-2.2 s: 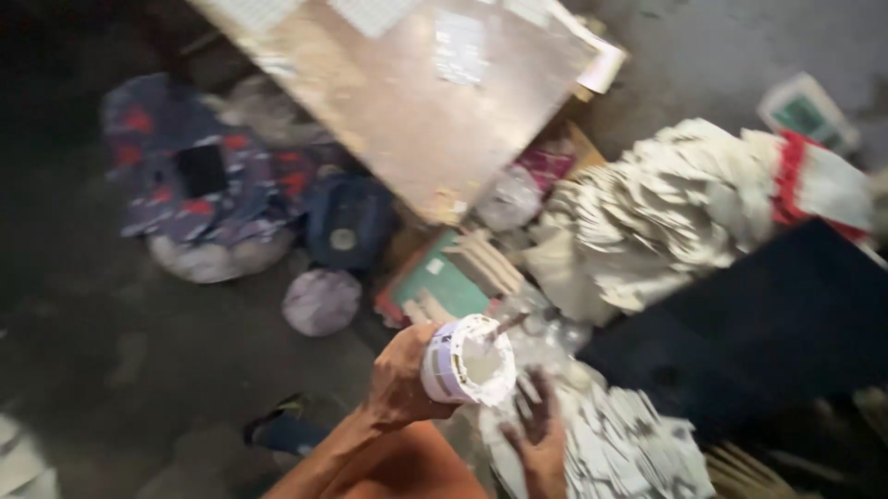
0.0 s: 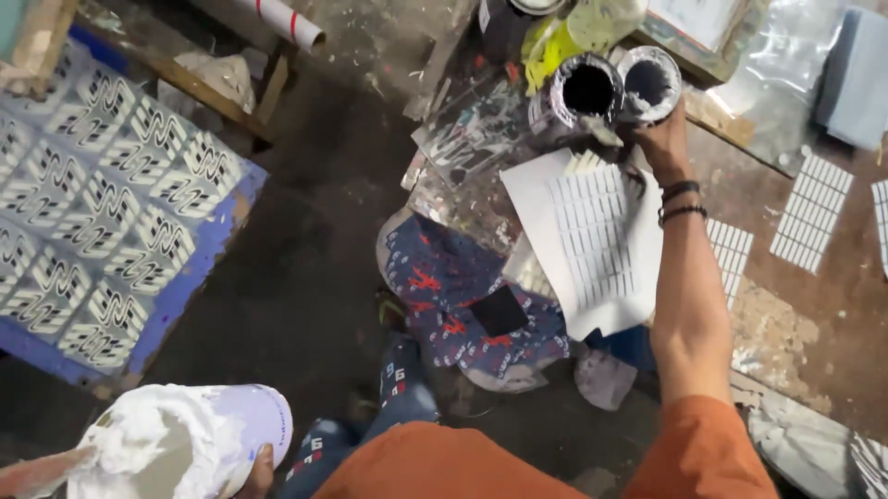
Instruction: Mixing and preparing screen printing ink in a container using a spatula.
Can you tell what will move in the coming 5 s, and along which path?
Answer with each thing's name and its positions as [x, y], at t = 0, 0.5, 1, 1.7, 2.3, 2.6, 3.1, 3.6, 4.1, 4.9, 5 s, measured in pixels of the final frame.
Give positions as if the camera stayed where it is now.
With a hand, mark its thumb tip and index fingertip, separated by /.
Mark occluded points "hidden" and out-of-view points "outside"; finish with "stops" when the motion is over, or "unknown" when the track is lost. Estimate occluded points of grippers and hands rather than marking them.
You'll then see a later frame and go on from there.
large lavender tub of white ink: hidden hidden [167, 297] [176, 93] [239, 46] [295, 38] [427, 105] [466, 108] [476, 118] [492, 109] [496, 105]
wooden stirring stick: hidden hidden [37, 253] outside outside [331, 11] [495, 171] [505, 217] [484, 224] [470, 210] [471, 206]
small can of dark grey ink: [645, 86] [647, 84] [700, 123] [469, 165] [457, 181] [454, 205] stops
ink-coated metal spatula: hidden [636, 95] [703, 159] [395, 169] [413, 154] [409, 161] stops
right hand: [618, 122]/[649, 83] [611, 124]/[644, 87] [647, 175]/[699, 139] [416, 197]/[480, 186] [421, 186]/[485, 208] [448, 245]/[504, 258] [441, 177]/[498, 155] [497, 211]/[509, 214] [480, 233]/[491, 245] [446, 218]/[465, 218] [443, 216]/[465, 211]

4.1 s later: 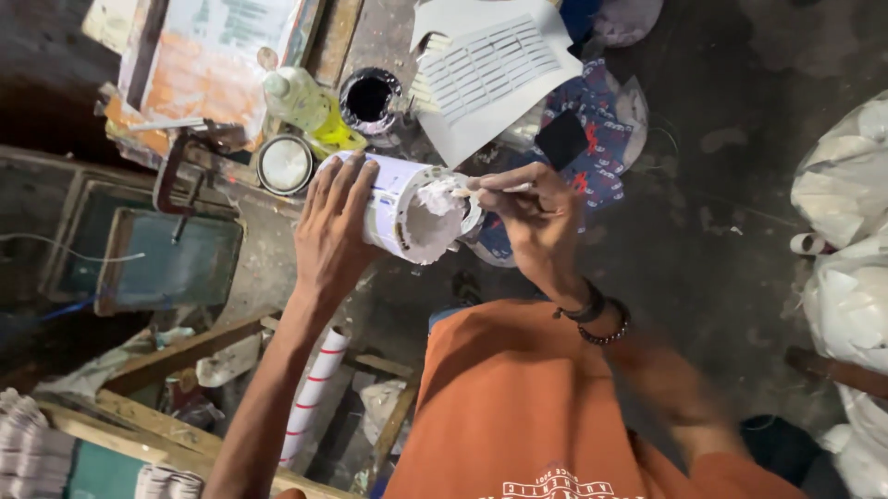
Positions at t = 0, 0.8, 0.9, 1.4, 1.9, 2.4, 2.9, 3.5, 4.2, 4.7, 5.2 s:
large lavender tub of white ink: [397, 205] [391, 196] [387, 193] [407, 183] [390, 177] [391, 177] [389, 178] [382, 185] [379, 194] [385, 197] [378, 183]
wooden stirring stick: [479, 191] [471, 206] [467, 205] [495, 210] [557, 202] [557, 198] [558, 214] [556, 220] [558, 213] [459, 202] [491, 196]
left hand: [388, 237]/[370, 166] [392, 226]/[357, 157] [387, 221]/[358, 157] [382, 194]/[409, 156] [375, 195]/[396, 153] [385, 196]/[400, 158] [385, 199]/[402, 160] [370, 207]/[390, 161] [379, 218]/[374, 163] [388, 237]/[371, 166] [362, 204]/[386, 164]
right hand: [486, 193]/[494, 184] [478, 223]/[477, 209] [477, 224]/[471, 209] [508, 205]/[496, 197] [586, 199]/[576, 190] [579, 197]/[576, 189] [577, 217]/[573, 216] [571, 221]/[570, 222] [576, 214]/[575, 211] [463, 213]/[456, 201] [521, 188]/[510, 182]

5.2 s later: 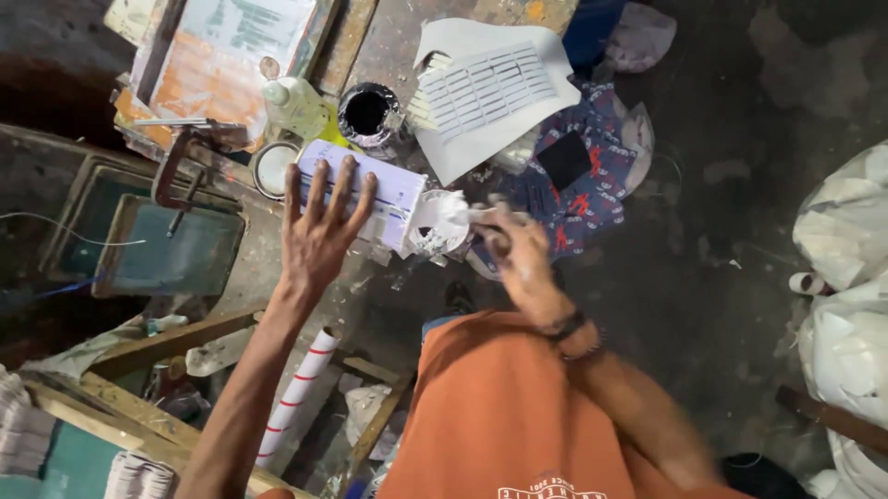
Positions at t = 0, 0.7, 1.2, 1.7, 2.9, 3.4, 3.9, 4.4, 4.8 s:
large lavender tub of white ink: [361, 194] [369, 198] [369, 197] [359, 209] [347, 220] [334, 206] [363, 189] [371, 196] [371, 196]
wooden stirring stick: [475, 213] [525, 229] [513, 235] [512, 237] [317, 217] [270, 199] [313, 177] [329, 196] [329, 196]
ink-coated metal spatula: [411, 265] [411, 265] [411, 265] [411, 265] [411, 265] [411, 265] [427, 250] [444, 223] [449, 212]
left hand: [345, 214]/[369, 177] [361, 220]/[380, 181] [362, 217]/[379, 179] [358, 242]/[347, 180] [369, 259]/[316, 205] [364, 234]/[317, 203] [382, 216]/[339, 192] [393, 256]/[343, 237] [458, 238]/[407, 224]
right hand: [504, 208]/[494, 201] [544, 223]/[542, 219] [533, 228]/[529, 227] [539, 231]/[535, 228] [374, 185]/[373, 168] [382, 297]/[396, 268] [439, 278]/[418, 264] [447, 228]/[447, 220] [445, 205]/[435, 202]

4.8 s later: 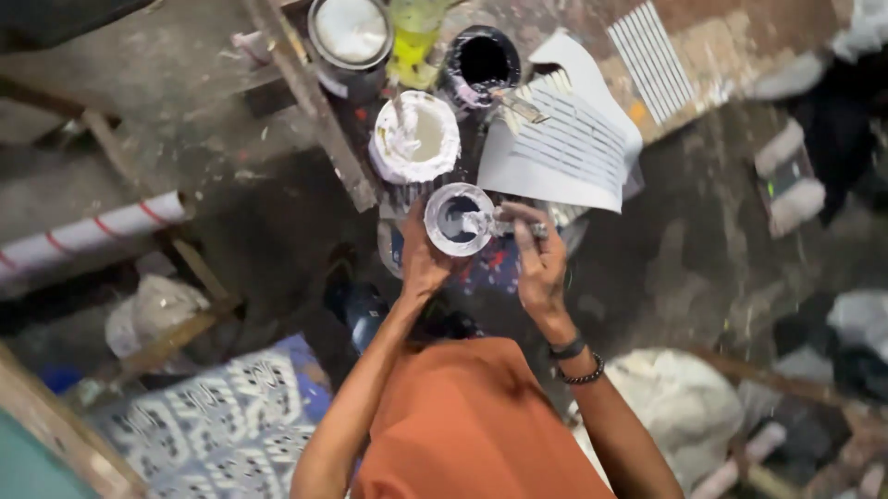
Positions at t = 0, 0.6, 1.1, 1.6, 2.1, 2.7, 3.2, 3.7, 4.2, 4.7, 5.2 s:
ink-coated metal spatula: [505, 226] [512, 224] [512, 201] [532, 199] [532, 199] [532, 199] [532, 199] hidden hidden hidden hidden
left hand: [472, 245]/[432, 192] [344, 313]/[369, 262] [337, 317]/[365, 278] [313, 337]/[336, 308] [303, 372]/[320, 346] outside/[331, 471] outside outside outside outside outside
right hand: [518, 222]/[505, 209] [519, 227]/[506, 219] [527, 199]/[520, 183] [579, 208]/[565, 180] [578, 262]/[566, 248] [520, 293]/[508, 284] [504, 309]/[488, 299] [456, 385]/[442, 381] outside outside outside

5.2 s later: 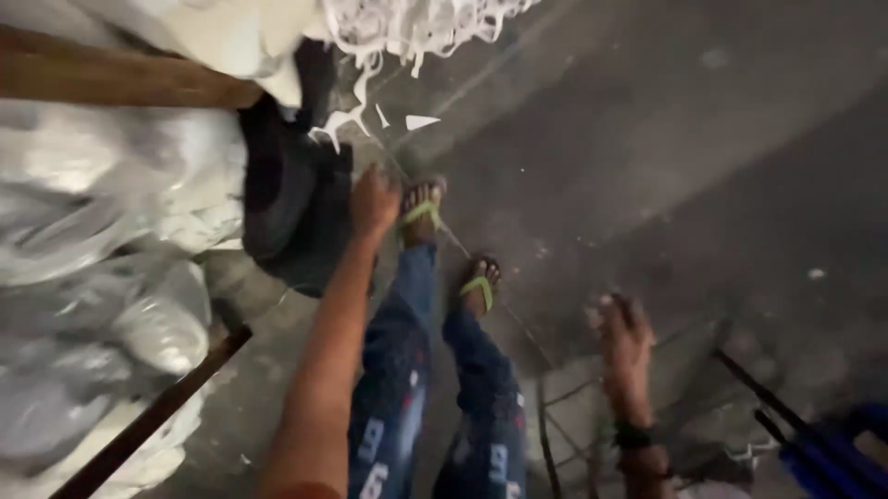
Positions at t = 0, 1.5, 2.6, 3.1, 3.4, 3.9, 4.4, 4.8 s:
white fabric scrap strip: hidden [539, 152] [561, 90] hidden hidden hidden outside outside
left hand: [397, 181]/[382, 170] [504, 60]/[505, 41] outside unknown
right hand: [610, 309]/[605, 297] [566, 185]/[563, 186] [613, 82]/[600, 90] unknown

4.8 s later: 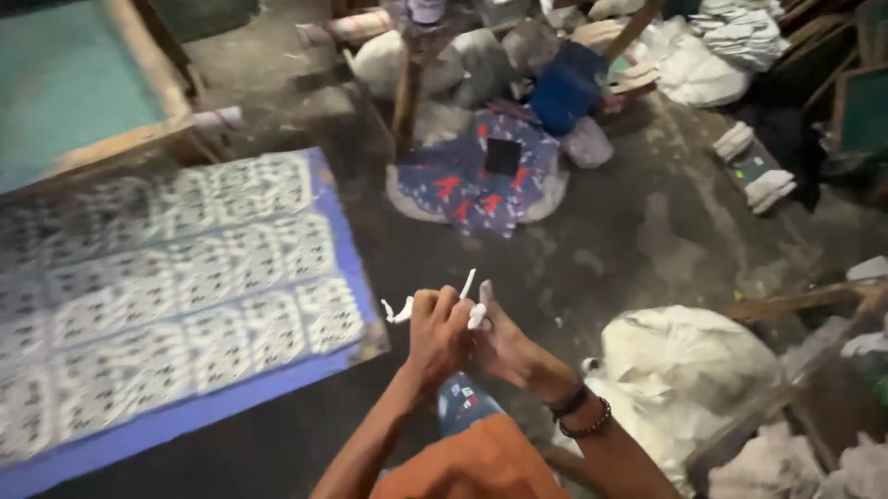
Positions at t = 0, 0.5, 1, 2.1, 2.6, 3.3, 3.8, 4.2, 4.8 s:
small can of dark grey ink: [426, 8] [426, 8] [426, 8] [426, 8] [426, 8] [431, 8] [433, 14] [435, 17] [446, 39]
white fabric scrap strip: [458, 308] [459, 132] [415, 49] [391, 16] [401, 8] [402, 13] [400, 18] [405, 22] [414, 39]
left hand: [477, 334]/[478, 315] [434, 122]/[456, 129] [425, 63]/[429, 42] [387, 27]/[385, 16] [404, 17]/[401, 2] [410, 19]/[412, 9] [402, 27]/[405, 15] [404, 34]/[404, 22] [445, 60]/[416, 37]
right hand: [485, 295]/[458, 323] [497, 130]/[464, 134] [433, 38]/[419, 47] [458, 64]/[457, 74] [477, 18]/[490, 15] outside outside outside outside

